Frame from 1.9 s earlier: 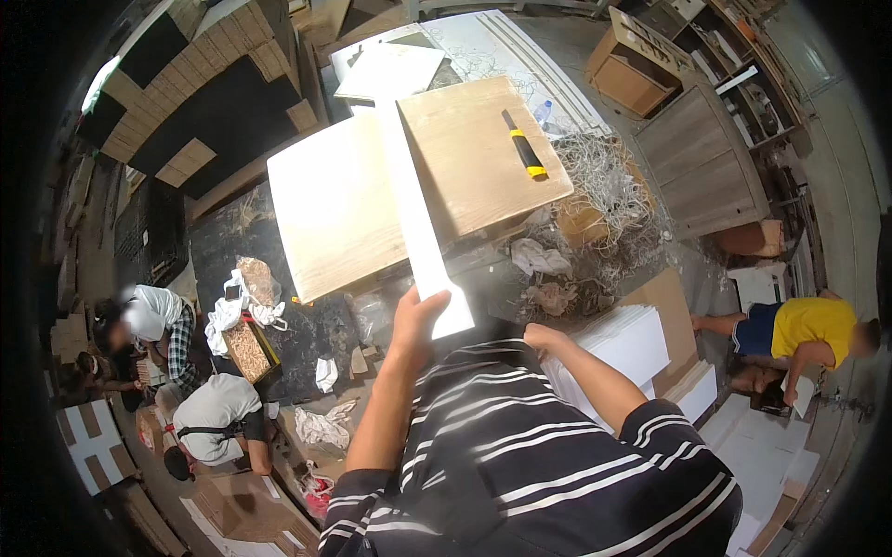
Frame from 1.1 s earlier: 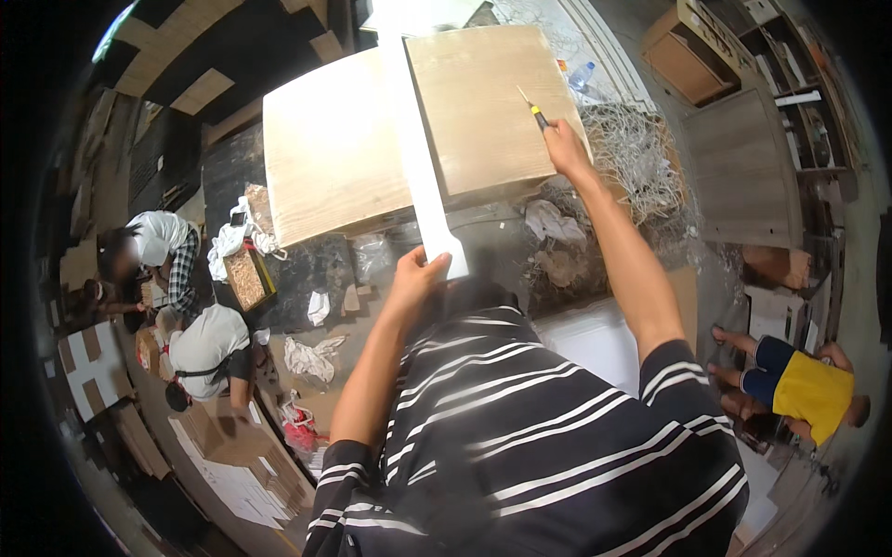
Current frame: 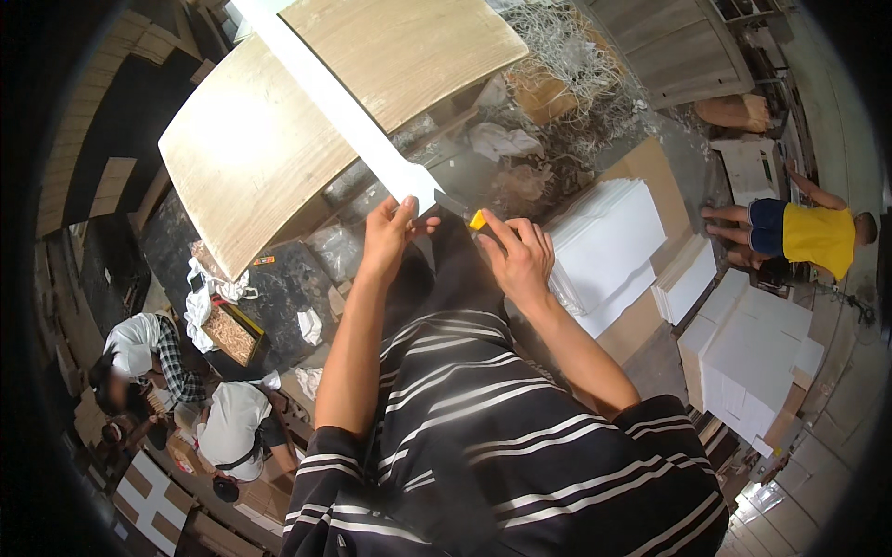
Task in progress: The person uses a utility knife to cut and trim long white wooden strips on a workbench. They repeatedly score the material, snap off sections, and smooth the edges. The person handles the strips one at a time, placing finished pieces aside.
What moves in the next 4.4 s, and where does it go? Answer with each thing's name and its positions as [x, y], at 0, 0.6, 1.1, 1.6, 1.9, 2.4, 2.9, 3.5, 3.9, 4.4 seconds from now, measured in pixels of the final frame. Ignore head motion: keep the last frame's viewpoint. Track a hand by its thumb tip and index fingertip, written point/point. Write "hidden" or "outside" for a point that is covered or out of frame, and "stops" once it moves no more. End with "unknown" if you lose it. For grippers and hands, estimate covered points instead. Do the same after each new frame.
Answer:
long white wooden strip: [323, 89] [328, 88] [332, 87] [333, 87] [333, 88] [336, 88] [339, 82] [338, 83] [341, 87] [346, 93]
yellow and black utility knife: [482, 224] [483, 216] [501, 231] [495, 229] [484, 206] [494, 203] [502, 192] [487, 154] [476, 140] [453, 116]
right hand: [485, 241]/[485, 213] [490, 237]/[489, 210] [505, 224]/[484, 223] [488, 224]/[475, 214] [481, 228]/[475, 196] [487, 227]/[482, 200] [489, 218]/[488, 194] [474, 185]/[466, 163] [475, 179]/[465, 159] [470, 156]/[453, 138]

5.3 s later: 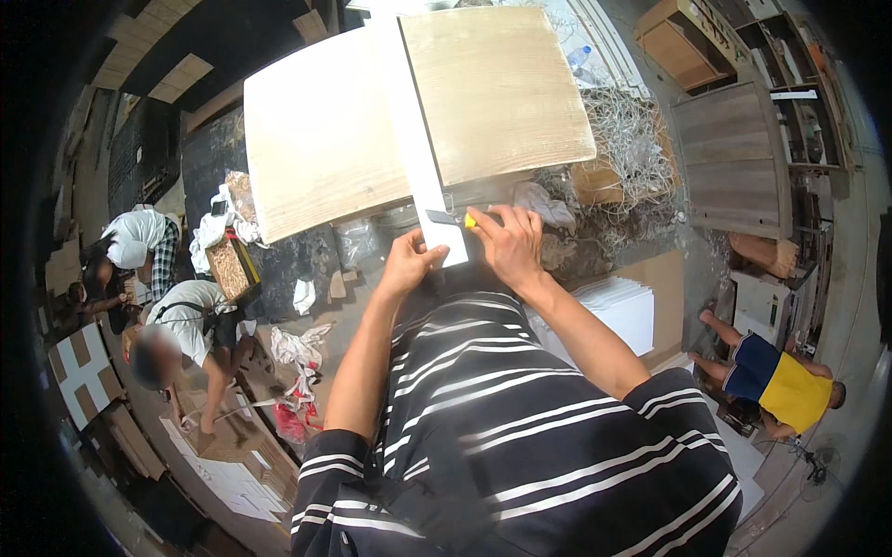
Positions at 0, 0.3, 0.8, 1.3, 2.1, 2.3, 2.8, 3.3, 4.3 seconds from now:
long white wooden strip: [411, 128] [411, 121] [413, 115] [412, 115] [375, 156] [375, 171] [376, 207] [384, 215] [397, 163]
yellow and black utility knife: [477, 223] [470, 207] [449, 143] [423, 52] [422, 74] [429, 67] [453, 54] [499, 57] [542, 147]
left hand: [447, 246]/[442, 234] [450, 244]/[447, 233] [452, 246]/[450, 239] [452, 262]/[446, 257] [333, 387]/[335, 376] [318, 405]/[318, 401] [313, 441]/[312, 439] [289, 435]/[282, 423] [454, 145]/[480, 121]
right hand: [477, 229]/[471, 210] [468, 214]/[464, 196] [449, 148]/[448, 134] [420, 56]/[419, 48] [418, 77]/[421, 66] [426, 72]/[430, 61] [446, 58]/[452, 50] [492, 59]/[502, 52] [538, 152]/[552, 142]

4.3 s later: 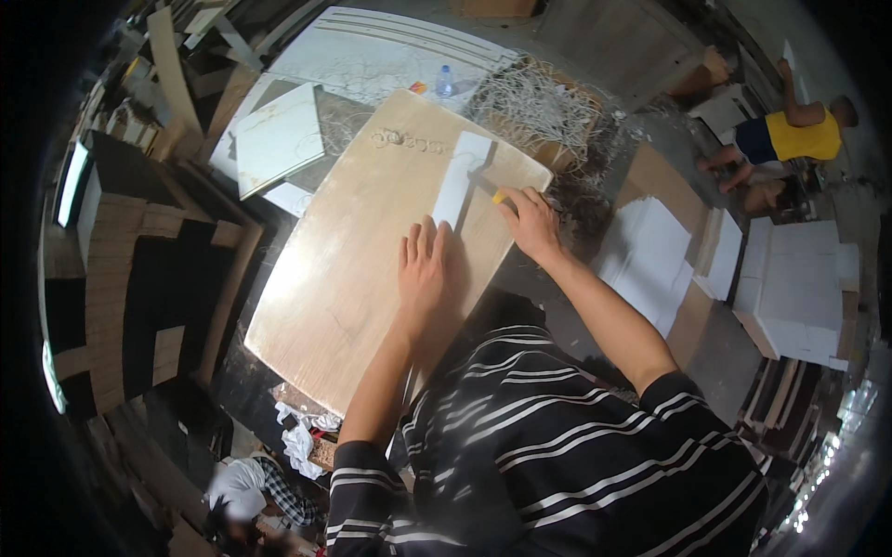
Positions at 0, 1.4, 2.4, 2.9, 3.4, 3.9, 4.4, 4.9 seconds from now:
long white wooden strip: [415, 306] [429, 285] [434, 283] [462, 243] [485, 238] [481, 259] [482, 262] [481, 266]
yellow and black utility knife: [502, 199] [480, 198] [539, 160] [589, 190] [584, 221] [576, 202] [580, 193] [580, 195]
left hand: [440, 256]/[442, 222] [461, 210]/[466, 176] [459, 225]/[469, 188] [506, 205]/[513, 167] [532, 195]/[550, 165] [505, 249]/[497, 202] stops
right hand: [503, 206]/[504, 189] [481, 205]/[481, 185] [538, 168]/[535, 159] [588, 184]/[587, 177] [578, 196]/[578, 197] [568, 190]/[568, 178] [571, 179]/[567, 160] [568, 185]/[562, 166]

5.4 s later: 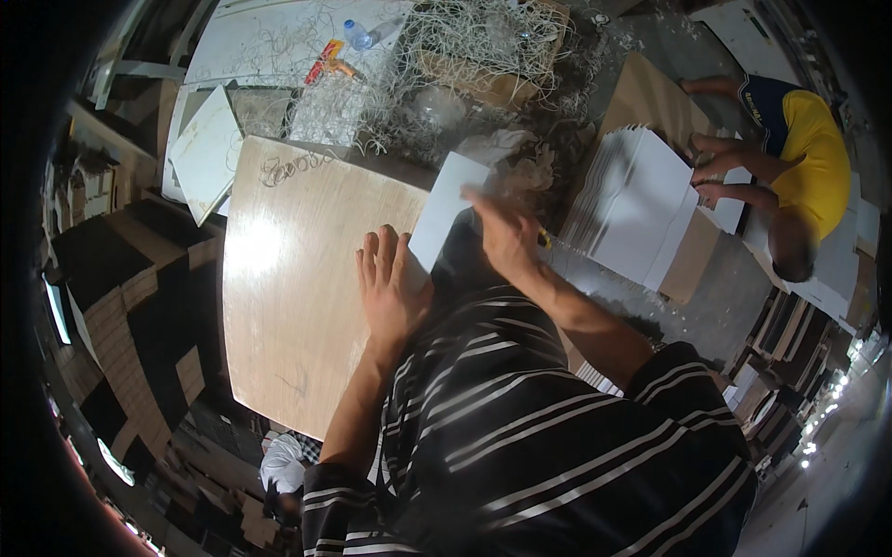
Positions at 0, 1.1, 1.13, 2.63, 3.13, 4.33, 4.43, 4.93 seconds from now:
long white wooden strip: [392, 313] [392, 309] [392, 310] [398, 319] [398, 317] [386, 339] stops
yellow and black utility knife: [505, 219] [503, 203] [501, 205] [472, 246] [499, 223] [501, 204] [485, 231] [488, 248]
left hand: [421, 279]/[404, 234] [421, 279]/[405, 236] [421, 279]/[405, 236] [428, 266]/[408, 222] [428, 268]/[410, 222] [395, 348]/[370, 315] [389, 362]/[368, 331] [389, 352]/[372, 321]
right hand: [486, 210]/[466, 191] [486, 197]/[474, 181] [487, 198]/[476, 180] [461, 226]/[448, 201] [486, 213]/[471, 189] [489, 196]/[472, 170] [474, 221]/[456, 195] [461, 236]/[441, 215]

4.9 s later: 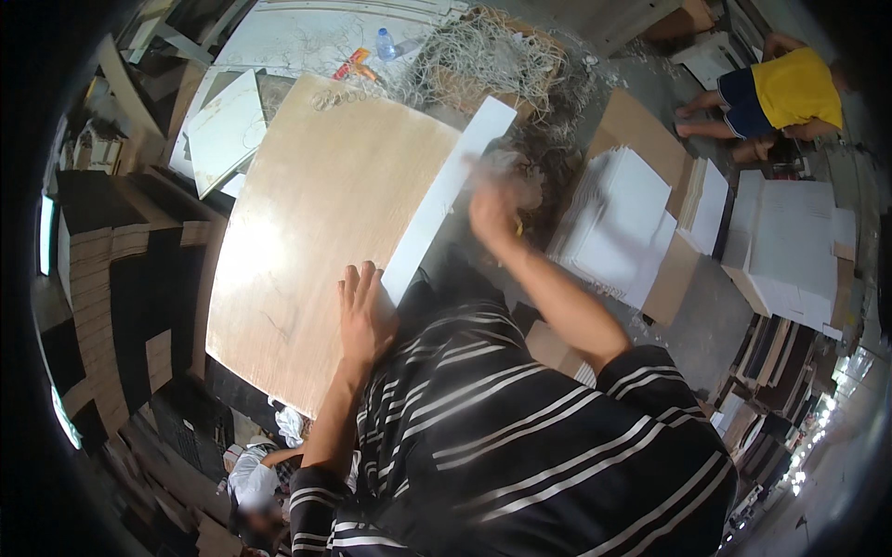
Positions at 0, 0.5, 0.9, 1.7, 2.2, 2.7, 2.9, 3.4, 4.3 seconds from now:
long white wooden strip: [387, 292] [398, 271] [402, 259] [405, 260] [402, 259] [385, 294] [381, 300] [374, 314] [384, 284]
yellow and black utility knife: [498, 199] [507, 165] [468, 246] [464, 238] [479, 220] [484, 178] [494, 168] [415, 321] [492, 170]
left hand: [386, 313]/[377, 270] [407, 274]/[396, 230] [411, 268]/[400, 223] [410, 275]/[400, 230] [420, 259]/[403, 210] [391, 316]/[366, 275] [384, 328]/[352, 293] [366, 363]/[338, 335] [352, 378]/[331, 348]
right hand: [474, 189]/[460, 165] [494, 158]/[483, 134] [457, 232]/[441, 209] [455, 225]/[443, 206] [465, 209]/[453, 183] [475, 165]/[464, 141] [479, 155]/[467, 131] [403, 306]/[381, 292] [483, 162]/[482, 135]

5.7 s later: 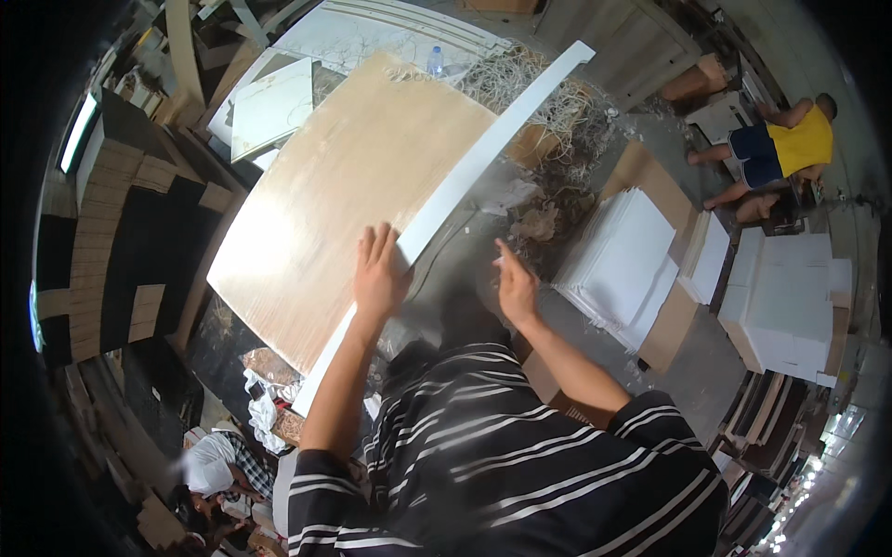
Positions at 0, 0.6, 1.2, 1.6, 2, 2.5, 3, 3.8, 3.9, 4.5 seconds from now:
long white wooden strip: [432, 217] [449, 198] [433, 215] [424, 224] [421, 226] [433, 206] [431, 211] [431, 210] [435, 213] [408, 198]
yellow and black utility knife: [511, 273] [521, 161] [448, 275] [403, 334] [389, 348] [503, 193] [410, 318] [414, 339] [455, 310] [488, 315]
left hand: [402, 278]/[384, 240] [400, 292]/[380, 253] [360, 359]/[333, 322] [350, 367]/[324, 333] [350, 370]/[324, 332] [343, 379]/[319, 335] [345, 380]/[322, 335] [346, 370]/[323, 334] [350, 386]/[328, 360] [426, 408]/[395, 412]
right hand: [495, 266]/[490, 244] [512, 148]/[506, 125] [435, 254]/[420, 233] [391, 328]/[368, 310] [374, 340]/[354, 321] [498, 174]/[502, 149] [392, 309]/[377, 292] [403, 334]/[389, 314] [436, 282]/[436, 261] [464, 295]/[457, 275]

